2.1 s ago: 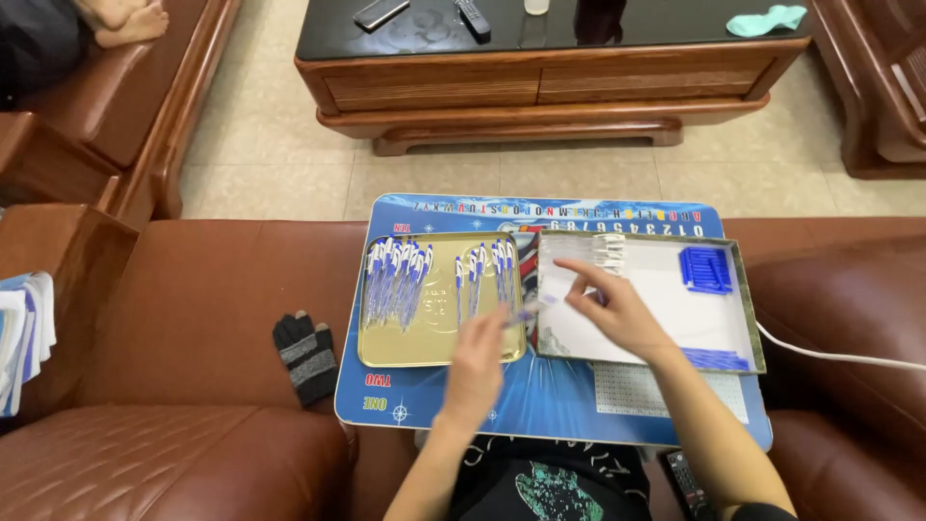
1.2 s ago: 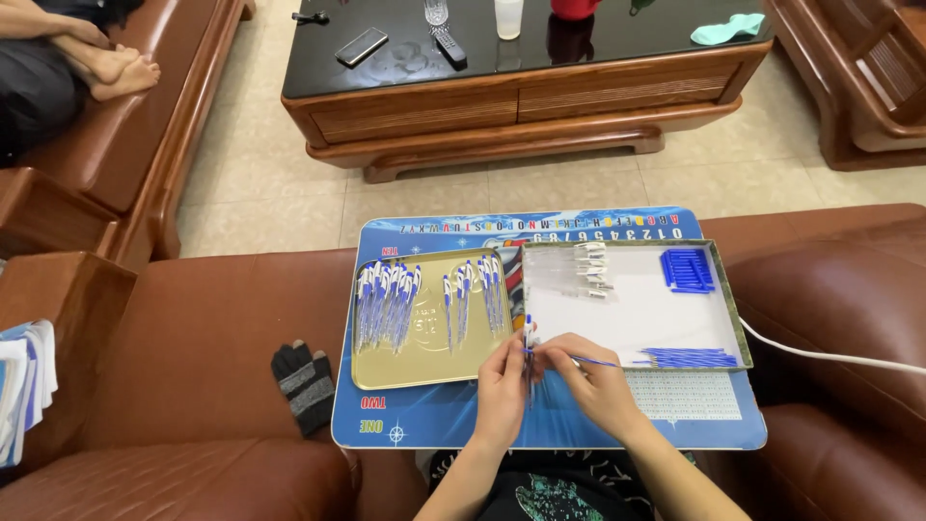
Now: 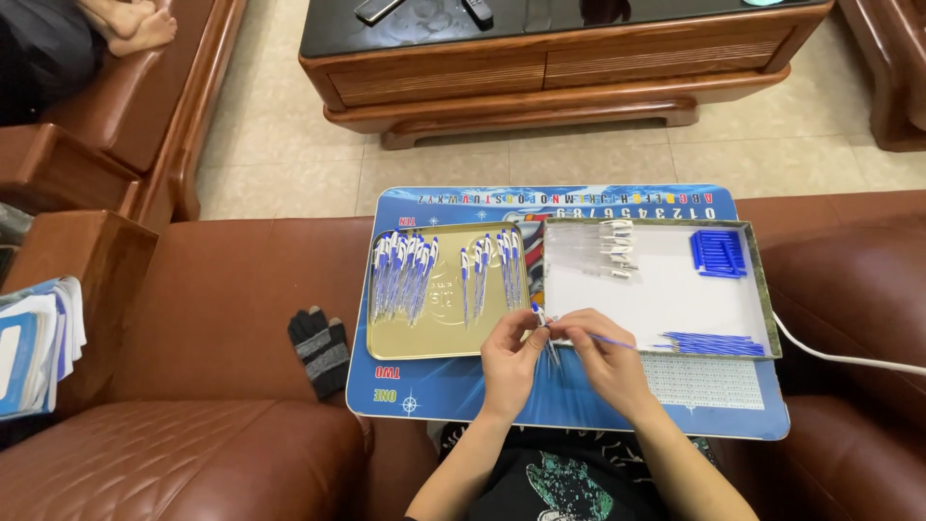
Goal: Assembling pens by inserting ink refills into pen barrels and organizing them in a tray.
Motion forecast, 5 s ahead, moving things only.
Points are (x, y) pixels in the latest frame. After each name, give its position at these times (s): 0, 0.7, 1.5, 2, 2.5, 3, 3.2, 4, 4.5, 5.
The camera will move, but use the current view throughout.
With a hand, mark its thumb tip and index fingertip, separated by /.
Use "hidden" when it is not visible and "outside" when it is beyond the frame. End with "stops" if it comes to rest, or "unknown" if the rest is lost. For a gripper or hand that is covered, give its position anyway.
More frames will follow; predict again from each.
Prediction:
clear pen barrel with white clip: (547, 333) (586, 347) (564, 343) (560, 349) (571, 362) (583, 327) (588, 309) (710, 208) (594, 225) (582, 220)
thin blue ink refill: (608, 342) (656, 353) hidden hidden hidden (626, 330) (627, 314) (764, 230) hidden hidden
thin blue ink refill: hidden hidden hidden hidden hidden hidden hidden (571, 317) (551, 303) (549, 301)
blue pen plunger: hidden (605, 338) (724, 222) (720, 226) (720, 236) (720, 249) (720, 249) hidden hidden hidden
left hand: (543, 326)/(537, 316) (585, 358)/(594, 343) (563, 358)/(569, 339) (562, 354)/(566, 344) (551, 345)/(556, 334) (544, 334)/(553, 328) (563, 347)/(566, 342) (565, 345)/(564, 342) (549, 334)/(550, 331) (549, 334)/(549, 331)
right hand: (565, 326)/(550, 333) (601, 342)/(585, 338) (726, 225)/(728, 225) (719, 235)/(725, 236) (661, 266)/(659, 263) (583, 333)/(576, 323) (586, 317)/(576, 309) (689, 222)/(693, 207) (607, 228)/(598, 217) (598, 228)/(593, 220)

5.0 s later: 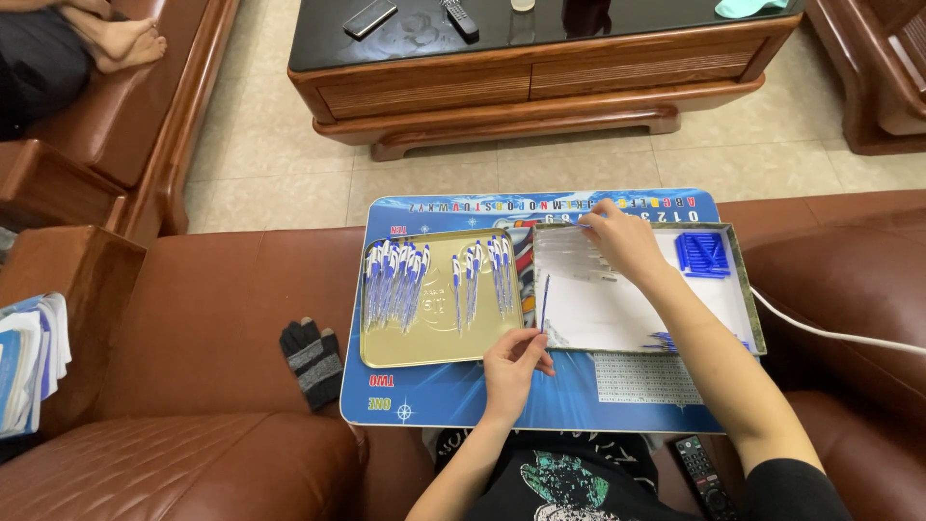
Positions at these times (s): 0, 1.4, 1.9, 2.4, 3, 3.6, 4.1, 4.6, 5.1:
thin blue ink refill: hidden (554, 320) (572, 302) (604, 302) (636, 301) (574, 322) (593, 305) stops
thin blue ink refill: (544, 305) (511, 302) (523, 307) hidden hidden hidden hidden hidden hidden
left hand: (544, 337)/(545, 335) (520, 328)/(526, 328) (536, 334)/(540, 331) (532, 327)/(544, 327) (513, 319)/(527, 317) (508, 320)/(521, 319) (460, 297)/(450, 286) (468, 298)/(453, 300) (468, 294)/(458, 290)
right hand: (589, 233)/(584, 225) (555, 346)/(559, 342) (540, 304)/(527, 299) (690, 274)/(684, 266) (630, 311)/(628, 300) (568, 339)/(571, 334) (584, 314)/(588, 313) (585, 320)/(586, 317) (586, 314)/(590, 308)

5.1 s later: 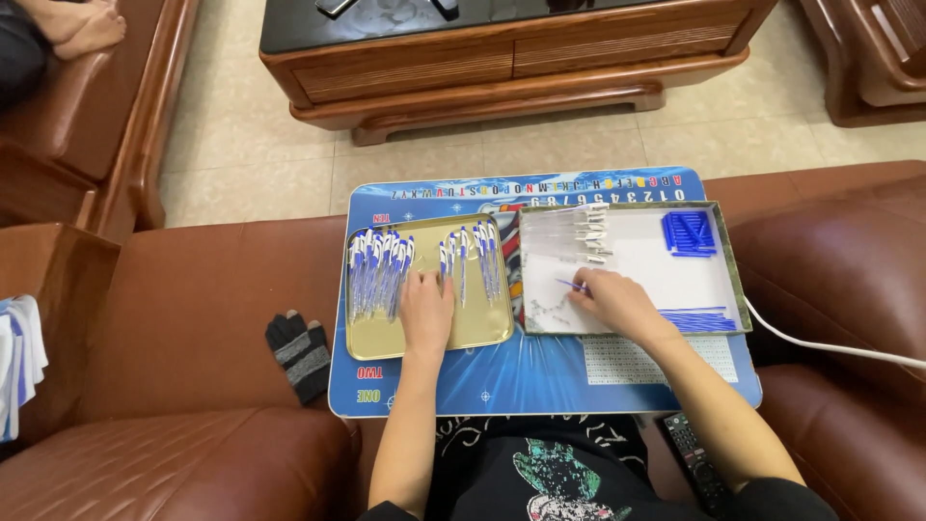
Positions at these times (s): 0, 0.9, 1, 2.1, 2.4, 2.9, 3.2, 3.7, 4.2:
clear pen barrel with white clip: (444, 269) (439, 280) (452, 285) (530, 322) (526, 321) (535, 326) (538, 329) (550, 336) (558, 337)
thin blue ink refill: (574, 285) (582, 263) (584, 254) (591, 332) (580, 352) (587, 344) (599, 342) (596, 341) (701, 371)
blue pen plunger: hidden hidden hidden hidden hidden hidden hidden (569, 332) (623, 345)
left hand: (451, 281)/(440, 278) (446, 286)/(442, 262) (467, 287)/(462, 264) (528, 319)/(526, 300) (522, 316)/(520, 296) (531, 321)/(529, 305) (538, 325)/(535, 311) (561, 340)/(553, 327) (554, 341)/(559, 333)
right hand: (570, 298)/(574, 291) (574, 269)/(571, 277) (578, 268)/(572, 273) (562, 322)/(550, 316) (545, 328)/(535, 323) (552, 329)/(540, 326) (573, 327)/(551, 332) (560, 334)/(555, 320) (647, 349)/(636, 357)

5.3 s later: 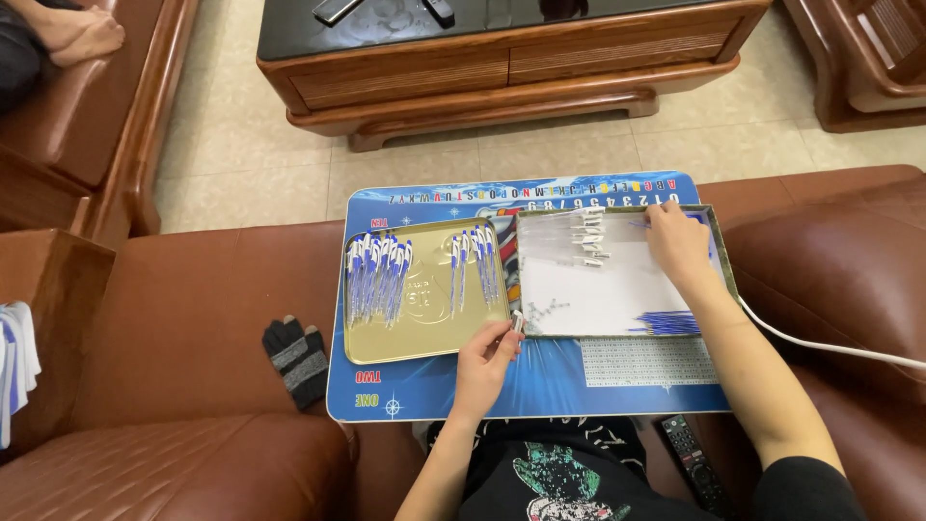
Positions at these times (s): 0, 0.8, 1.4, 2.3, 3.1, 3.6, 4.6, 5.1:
clear pen barrel with white clip: (518, 326) (532, 336) (552, 289) (567, 217) hidden hidden hidden hidden
thin blue ink refill: hidden hidden hidden (507, 263) (540, 248) (533, 245) (538, 262) (647, 266)
left hand: (513, 333)/(519, 326) (493, 312)/(490, 301) (548, 332)/(546, 317) (500, 274)/(503, 266) (523, 263)/(526, 256) (512, 267)/(516, 261) (520, 277)/(524, 271) (471, 257)/(472, 243)
right hand: (655, 230)/(654, 221) (558, 340)/(544, 325) (546, 300)/(544, 289) (581, 226)/(569, 215) (570, 253)/(549, 224) (587, 230)/(578, 218) (547, 259)/(542, 254) (648, 273)/(643, 267)

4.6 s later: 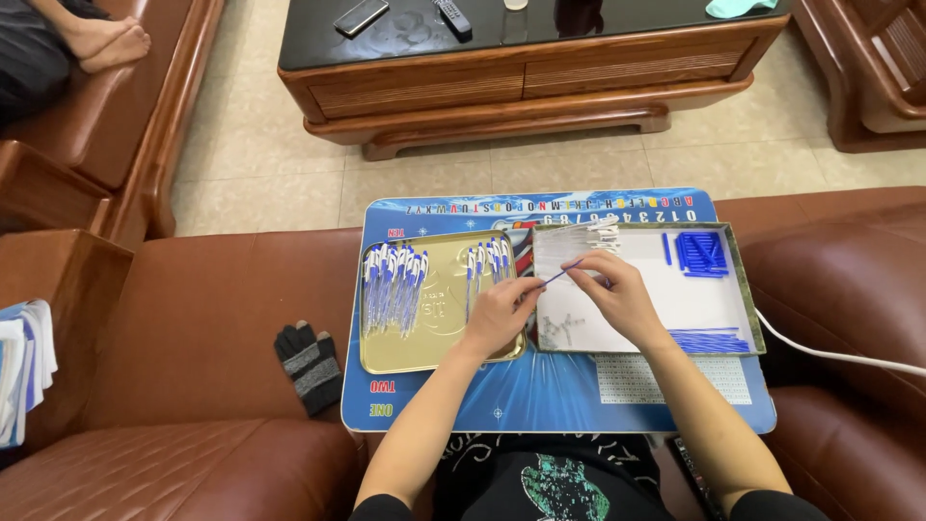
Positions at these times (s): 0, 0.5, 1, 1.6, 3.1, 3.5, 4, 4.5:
clear pen barrel with white clip: (470, 282) (471, 273) (473, 264) (467, 263) (568, 331) (570, 335) (577, 340) (596, 346)
thin blue ink refill: (557, 275) (665, 282) (679, 308) (700, 308) (639, 369) (630, 368) (638, 370) hidden
left hand: (538, 289)/(542, 283) (488, 267)/(490, 254) (476, 271)/(471, 257) (460, 268)/(459, 251) (567, 325)/(562, 307) (571, 329)/(562, 314) (576, 336)/(567, 318) (604, 356)/(594, 338)
right hand: (567, 272)/(562, 267) (666, 289)/(661, 282) (679, 309)/(679, 307) (677, 308)/(692, 320) (601, 345)/(586, 340) (592, 341)/(579, 337) (598, 346)/(580, 347) (622, 348)/(602, 331)

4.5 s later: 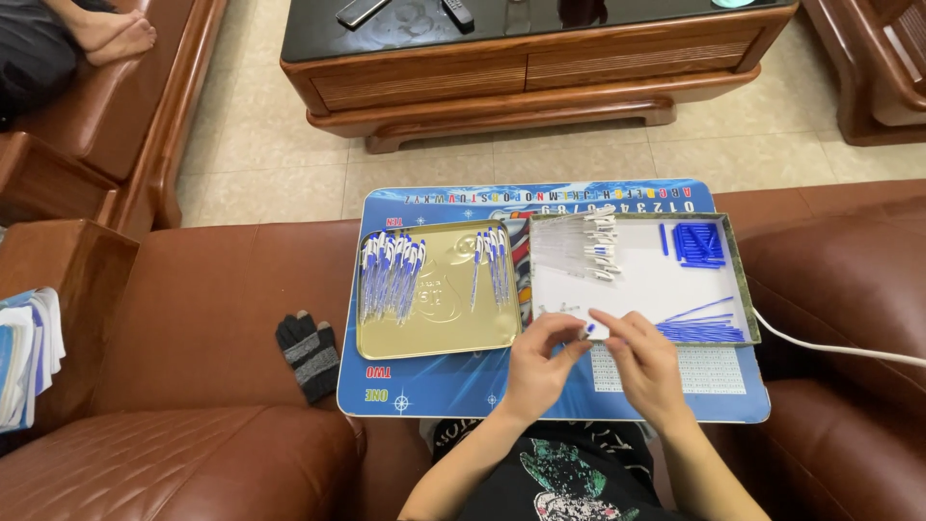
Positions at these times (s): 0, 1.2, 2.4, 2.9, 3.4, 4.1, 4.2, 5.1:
clear pen barrel with white clip: (586, 331) (522, 306) (532, 307) (558, 338) (575, 296) (610, 202) (588, 216) (575, 236)
thin blue ink refill: hidden hidden hidden hidden hidden (552, 302) (546, 300) (530, 295)
blue pen plunger: (592, 329) (605, 260) (650, 226) (654, 237) stops
left hand: (593, 341)/(583, 323) (528, 313)/(521, 296) (533, 316)/(524, 284) (523, 304)/(520, 295) (567, 329)/(568, 312) (548, 323)/(552, 313) (542, 321)/(546, 311) (530, 315)/(532, 302)
right hand: (611, 333)/(592, 316) (603, 269)/(598, 258) (640, 235)/(656, 237) (593, 310)/(573, 288) (568, 303)/(562, 291) (618, 216)/(609, 200) (605, 228)/(590, 211) (583, 247)/(578, 239)

